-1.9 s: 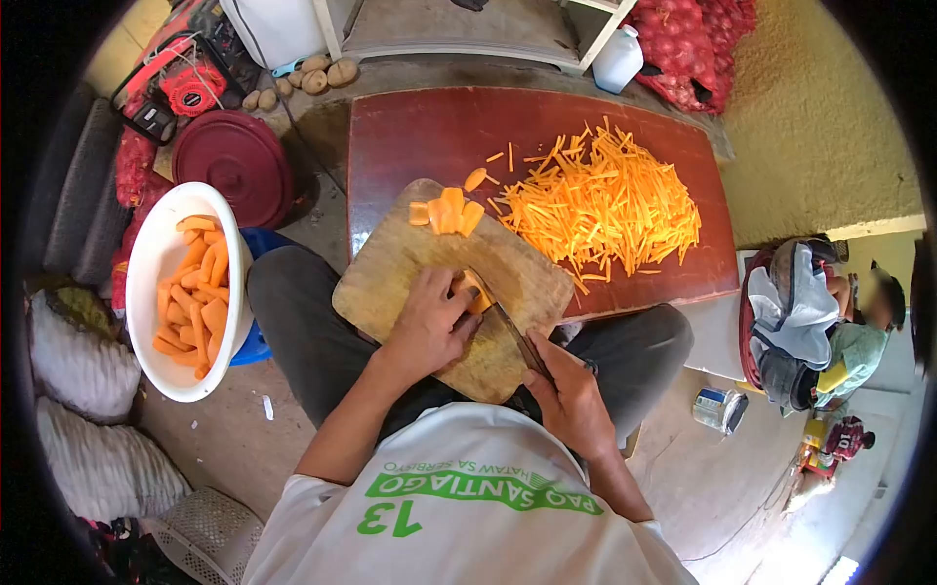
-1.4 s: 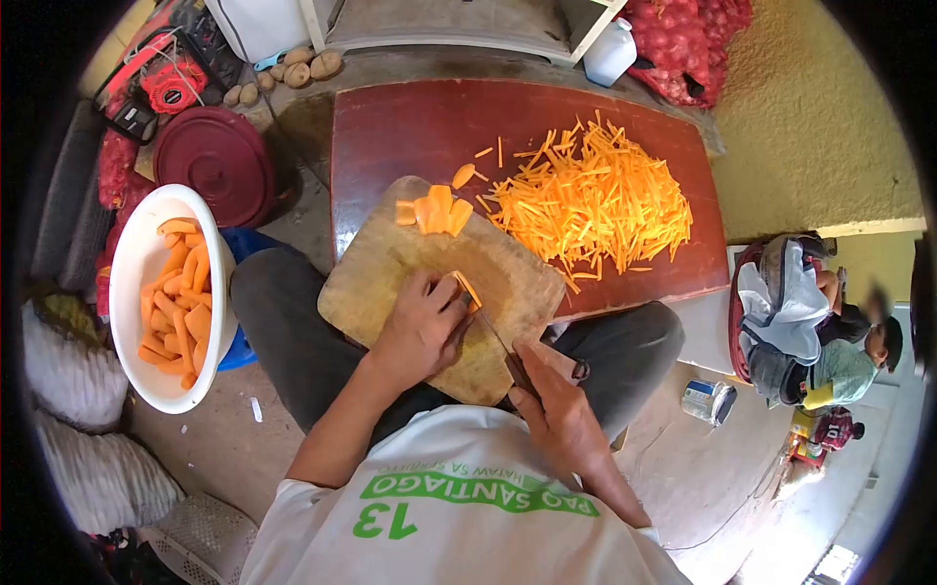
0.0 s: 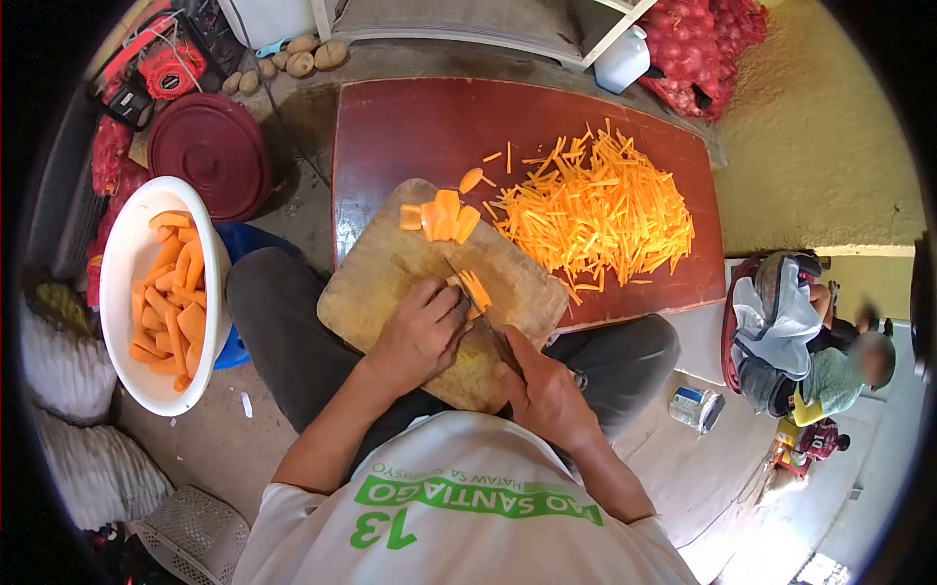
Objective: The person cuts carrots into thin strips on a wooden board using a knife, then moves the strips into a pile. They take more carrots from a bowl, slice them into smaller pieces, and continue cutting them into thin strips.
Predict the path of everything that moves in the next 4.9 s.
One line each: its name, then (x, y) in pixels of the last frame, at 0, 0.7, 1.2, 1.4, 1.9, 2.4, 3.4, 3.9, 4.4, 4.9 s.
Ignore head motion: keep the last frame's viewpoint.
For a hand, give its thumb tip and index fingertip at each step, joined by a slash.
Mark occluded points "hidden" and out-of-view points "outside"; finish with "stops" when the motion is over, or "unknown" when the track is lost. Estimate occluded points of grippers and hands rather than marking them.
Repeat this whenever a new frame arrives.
cleaver with dark handle: (488, 320) (488, 319) (486, 323) (481, 325) (477, 318) (473, 319) (481, 321) (470, 321) (494, 320) (562, 288)
left hand: (462, 330)/(466, 311) (451, 329)/(462, 311) (452, 328)/(462, 310) (450, 329)/(459, 313) (448, 329)/(454, 315) (448, 332)/(451, 317) (446, 328)/(450, 310) (444, 326)/(449, 310) (433, 304)/(445, 288) (432, 293)/(438, 284)
right hand: (498, 372)/(507, 329) (506, 370)/(505, 332) (504, 369)/(506, 332) (502, 373)/(502, 338) (494, 361)/(494, 328) (491, 367)/(492, 336) (498, 363)/(497, 332) (486, 363)/(486, 327) (510, 367)/(507, 334) (577, 318)/(576, 294)

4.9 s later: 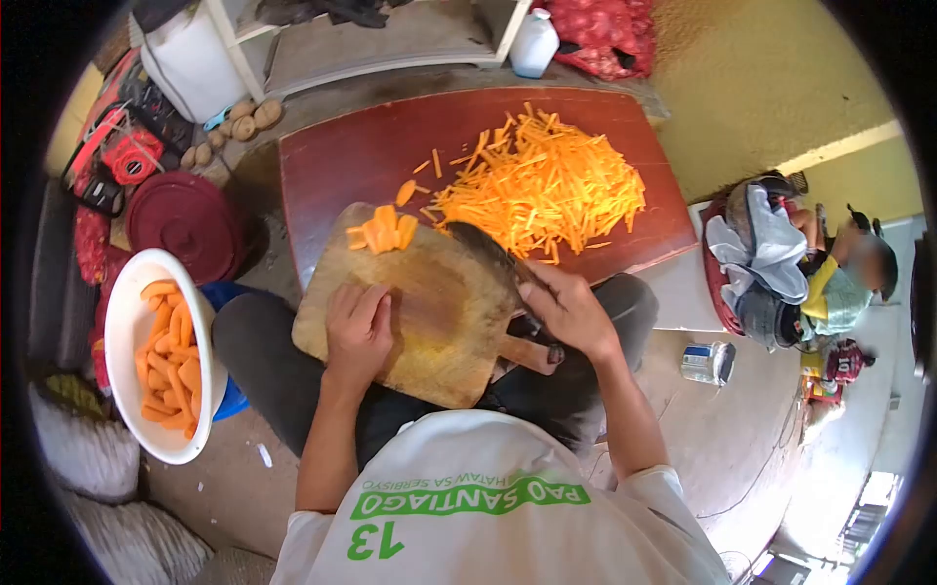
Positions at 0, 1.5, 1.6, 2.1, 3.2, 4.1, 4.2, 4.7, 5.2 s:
cleaver with dark handle: (502, 265) (504, 279) (505, 279) (498, 269) (497, 269) (499, 289) (500, 300) (459, 323) (449, 310)
carrot slices cut into strips: (385, 227) (385, 227) (385, 227) (387, 231) (389, 226) (430, 293) stops
left hand: (384, 299)/(386, 288) (394, 309)/(406, 286) (395, 306)/(405, 284) (401, 248)/(394, 204) (392, 249)/(397, 198) (429, 296)/(431, 281) (428, 298)/(428, 271) (424, 328)/(429, 305) (431, 330)/(435, 310)
right hand: (523, 289)/(519, 268) (536, 269)/(538, 247) (535, 271)/(540, 247) (524, 276)/(527, 252) (511, 284)/(522, 253) (512, 303)/(515, 268) (516, 312)/(520, 270) (485, 370)/(480, 323) (472, 351)/(466, 312)

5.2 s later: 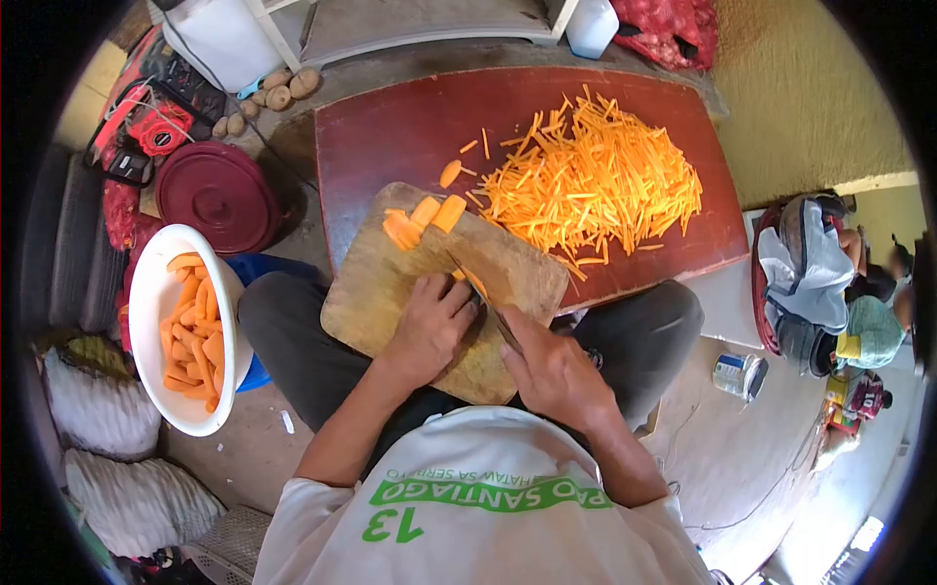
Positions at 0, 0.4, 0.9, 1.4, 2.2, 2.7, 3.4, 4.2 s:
cleaver with dark handle: (489, 309) (481, 299) (493, 322) (480, 312) (478, 310) (478, 319) (501, 335) (489, 351)
left hand: (468, 326)/(473, 305) (469, 323)/(473, 300) (463, 316)/(466, 294) (460, 316)/(462, 297) (455, 321)/(459, 299) (452, 321)/(452, 305) (462, 313)/(469, 265) (468, 272)/(473, 241)
right hand: (508, 355)/(507, 312) (499, 345)/(499, 303) (507, 364)/(503, 321) (492, 350)/(490, 305) (498, 354)/(495, 309) (496, 367)/(493, 323) (518, 390)/(502, 354) (510, 395)/(496, 362)

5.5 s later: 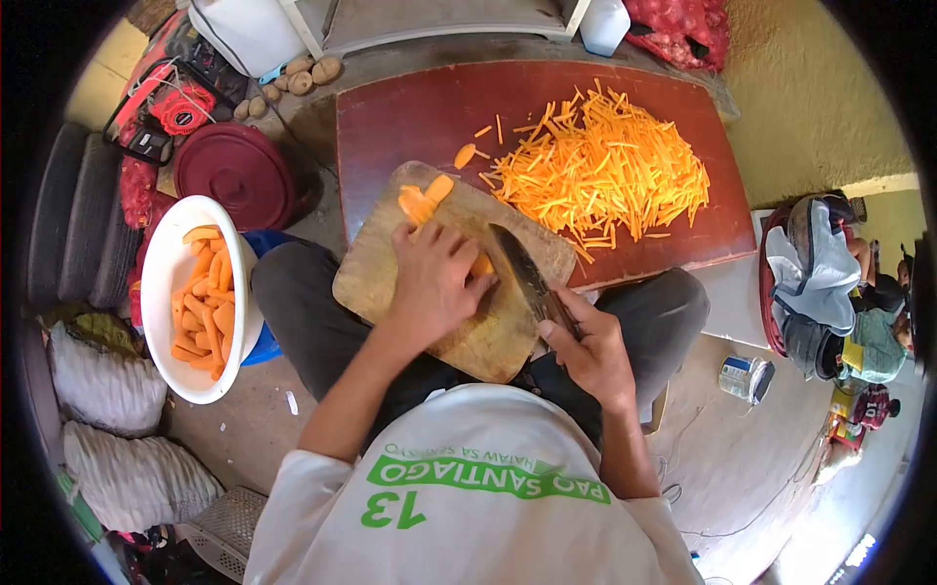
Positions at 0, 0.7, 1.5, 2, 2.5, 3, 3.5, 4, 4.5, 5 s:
cleaver with dark handle: (533, 285) (503, 315) (487, 299) (483, 300) (475, 288) (483, 290) (494, 284) (557, 248) (579, 242) (533, 280)
carrot slices cut into strips: (438, 190) (438, 190) (438, 190) (438, 190) (438, 190) (438, 190) (438, 190) (438, 190) (445, 185) (469, 239)
left hand: (485, 281)/(477, 250) (468, 307)/(473, 283) (461, 305)/(468, 286) (462, 306)/(464, 288) (458, 319)/(463, 290) (463, 304)/(457, 289) (467, 292)/(464, 283) (428, 260)/(423, 249) (439, 193)/(441, 177) (480, 270)/(489, 256)
right hand: (544, 324)/(547, 284) (513, 365)/(517, 325) (497, 334)/(498, 302) (493, 340)/(495, 307) (485, 329)/(486, 300) (498, 335)/(496, 304) (502, 328)/(508, 292) (573, 284)/(577, 257) (580, 279)/(587, 248) (539, 323)/(545, 292)

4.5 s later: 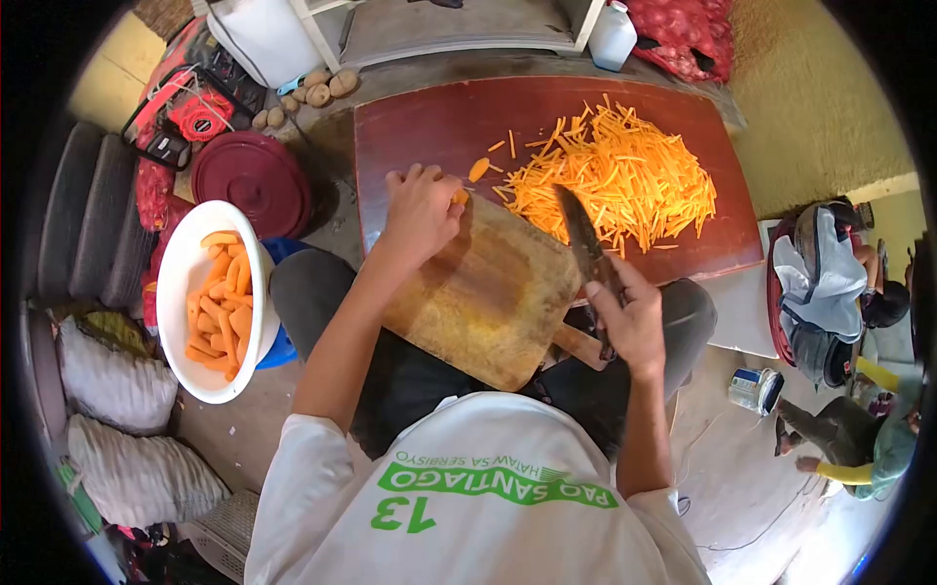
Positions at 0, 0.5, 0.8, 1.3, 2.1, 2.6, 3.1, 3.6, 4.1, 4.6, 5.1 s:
cleaver with dark handle: (589, 253) (544, 289) (547, 301) (520, 276) (508, 295) (508, 312) (501, 298) (502, 308) (517, 319) (523, 309) (602, 213)
carrot slices cut into strips: (460, 197) (483, 250) (498, 285) (493, 279) (493, 280) (492, 281) (494, 281) (494, 283) (493, 279) (490, 281) (583, 177)
left hand: (454, 205)/(457, 189) (494, 279)/(503, 266) (493, 304)/(495, 279) (493, 304)/(498, 287) (483, 318)/(493, 288) (479, 310)/(487, 285) (477, 307)/(484, 286) (473, 311)/(480, 289) (479, 297)/(473, 282) (473, 285)/(470, 276) (462, 280)/(461, 275)
right hand: (589, 288)/(596, 258) (550, 331)/(556, 301) (550, 343)/(558, 312) (526, 316)/(530, 282) (519, 337)/(521, 302) (515, 349)/(518, 314) (514, 343)/(517, 303) (513, 349)/(515, 313) (526, 363)/(528, 323) (531, 353)/(532, 319) (607, 248)/(610, 214)

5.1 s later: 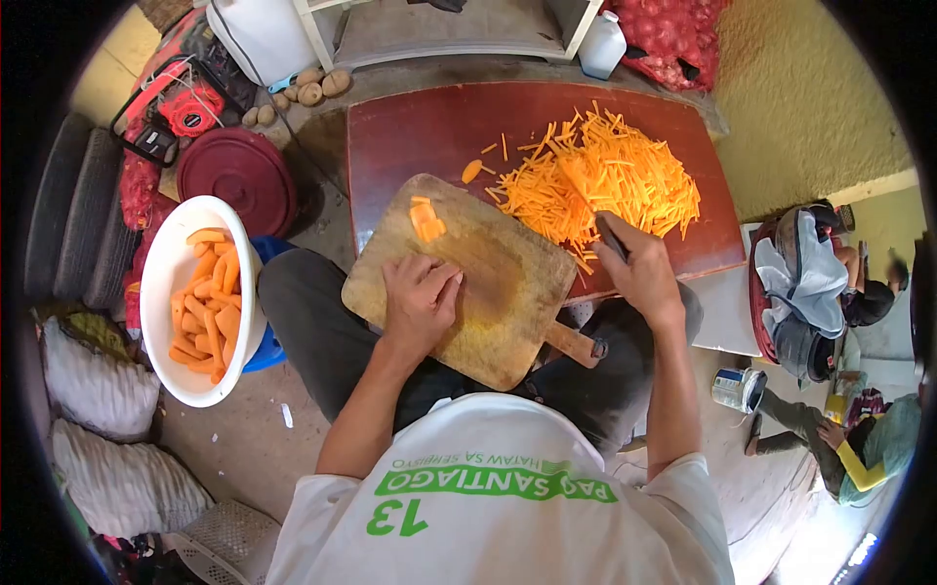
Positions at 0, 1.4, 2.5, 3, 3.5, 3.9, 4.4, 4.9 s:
cleaver with dark handle: (594, 214) (540, 301) (493, 292) (486, 297) (481, 291) (482, 299) (477, 291) (476, 294)
carrot slices cut into strips: (426, 222) (479, 276) stops
left hand: (457, 278)/(456, 273) (475, 284)/(474, 258) (467, 310)/(473, 285) (460, 310)/(468, 285) (455, 305)/(463, 284) (449, 305)/(457, 284) (448, 314)/(455, 289) (449, 314)/(455, 290)
right hand: (600, 247)/(602, 214) (547, 321)/(548, 307) (512, 338)/(512, 300) (504, 339)/(500, 303) (501, 335)/(499, 294) (499, 337)/(496, 299) (498, 331)/(496, 293) (495, 328)/(492, 298)

